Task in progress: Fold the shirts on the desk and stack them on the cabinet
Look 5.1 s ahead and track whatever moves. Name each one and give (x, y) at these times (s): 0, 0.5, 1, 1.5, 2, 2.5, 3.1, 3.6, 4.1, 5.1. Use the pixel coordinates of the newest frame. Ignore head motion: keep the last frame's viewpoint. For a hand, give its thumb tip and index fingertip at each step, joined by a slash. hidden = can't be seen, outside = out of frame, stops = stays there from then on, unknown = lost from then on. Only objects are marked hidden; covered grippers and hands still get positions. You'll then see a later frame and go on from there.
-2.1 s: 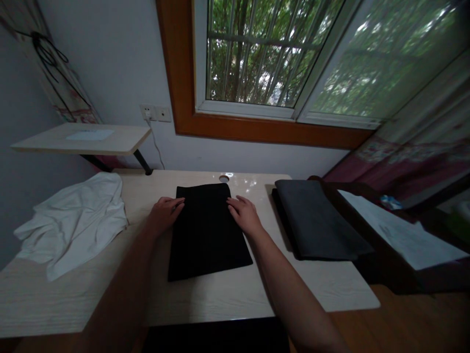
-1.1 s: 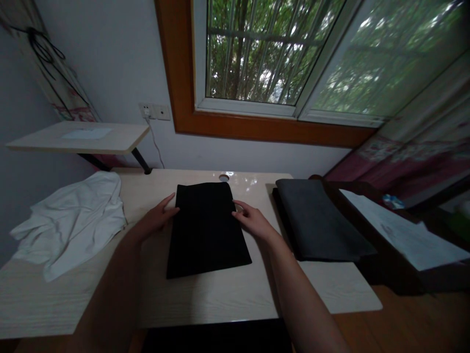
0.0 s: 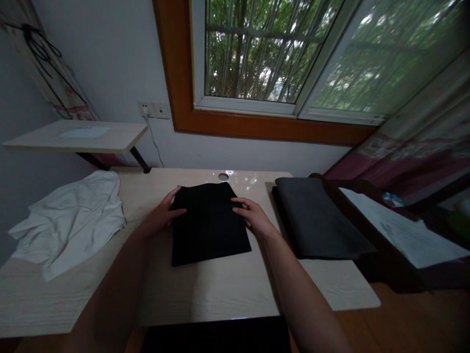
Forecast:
black shirt: (209, 222) (208, 216) (200, 185) (211, 203) (212, 217) (213, 213) (212, 218) (214, 221) (213, 223) (215, 228)
left hand: (186, 210)/(180, 188) (182, 202)/(177, 185) (177, 202)/(172, 184) (189, 212)/(186, 193) (196, 237)/(199, 212) (195, 215)/(189, 195) (191, 218)/(192, 196) (189, 220)/(194, 200) (190, 216)/(194, 200) (187, 213)/(191, 197)
right hand: (234, 210)/(232, 201) (237, 205)/(237, 196) (237, 207)/(235, 197) (237, 203)/(238, 196) (239, 206)/(236, 195) (239, 204)/(241, 193) (238, 210)/(232, 202) (241, 215)/(236, 205) (236, 210)/(238, 193) (238, 211)/(237, 199)

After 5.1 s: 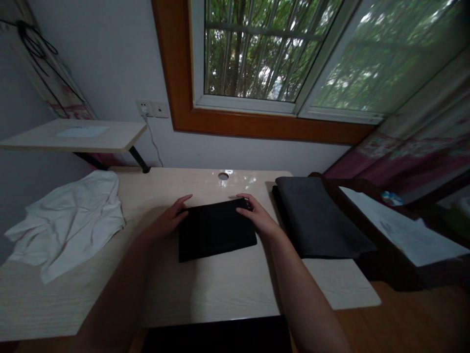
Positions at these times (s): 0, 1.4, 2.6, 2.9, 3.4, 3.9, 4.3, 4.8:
black shirt: (216, 228) (216, 228) (210, 226) (213, 225) (214, 222) (209, 219) (203, 217) (210, 214)
left hand: (187, 213)/(191, 197) (185, 211)/(190, 198) (184, 205)/(191, 201) (207, 218)/(213, 211) (206, 219)/(207, 204) (185, 206)/(188, 197) (171, 201)/(174, 192) (206, 228)/(213, 213)
right hand: (239, 211)/(237, 198) (240, 207)/(237, 197) (216, 219)/(212, 205) (215, 215)/(211, 202) (226, 208)/(224, 196) (247, 200)/(244, 191) (231, 211)/(226, 203) (234, 206)/(231, 197)

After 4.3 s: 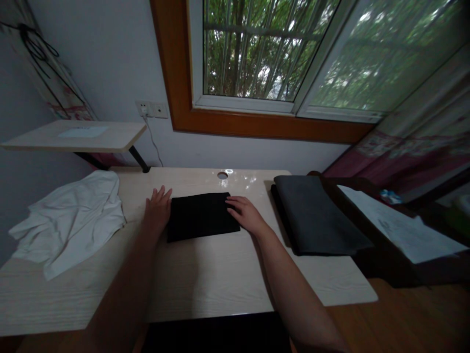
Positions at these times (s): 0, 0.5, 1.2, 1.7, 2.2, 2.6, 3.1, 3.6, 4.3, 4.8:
black shirt: (203, 216) (209, 212) (201, 196) (201, 195) (220, 203) (212, 217) (208, 212) (208, 215) (210, 216) (216, 216)
left hand: (171, 200)/(174, 191) (205, 225)/(212, 212) (187, 213)/(197, 201) (190, 214)/(195, 199) (193, 210)/(194, 203) (190, 203)/(187, 200) (185, 204)/(177, 190) (185, 205)/(187, 200) (189, 215)/(187, 217) (201, 224)/(209, 216)
right hand: (230, 209)/(224, 202) (233, 204)/(230, 195) (217, 223)/(213, 209) (226, 213)/(220, 209) (250, 200)/(249, 194) (240, 196)/(244, 188) (238, 204)/(239, 190) (228, 214)/(230, 214) (234, 204)/(230, 202) (229, 208)/(226, 197)

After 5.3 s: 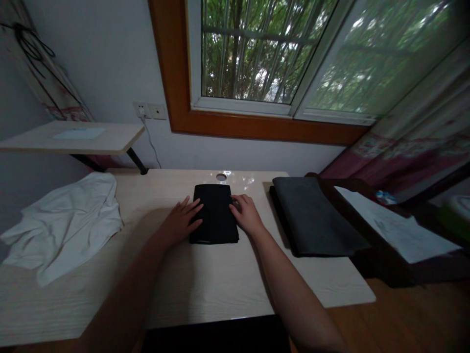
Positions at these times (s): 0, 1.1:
black shirt: (214, 214) (210, 236)
left hand: (200, 221)/(204, 206) (189, 206)/(190, 200)
right hand: (231, 205)/(229, 197) (222, 215)/(223, 196)

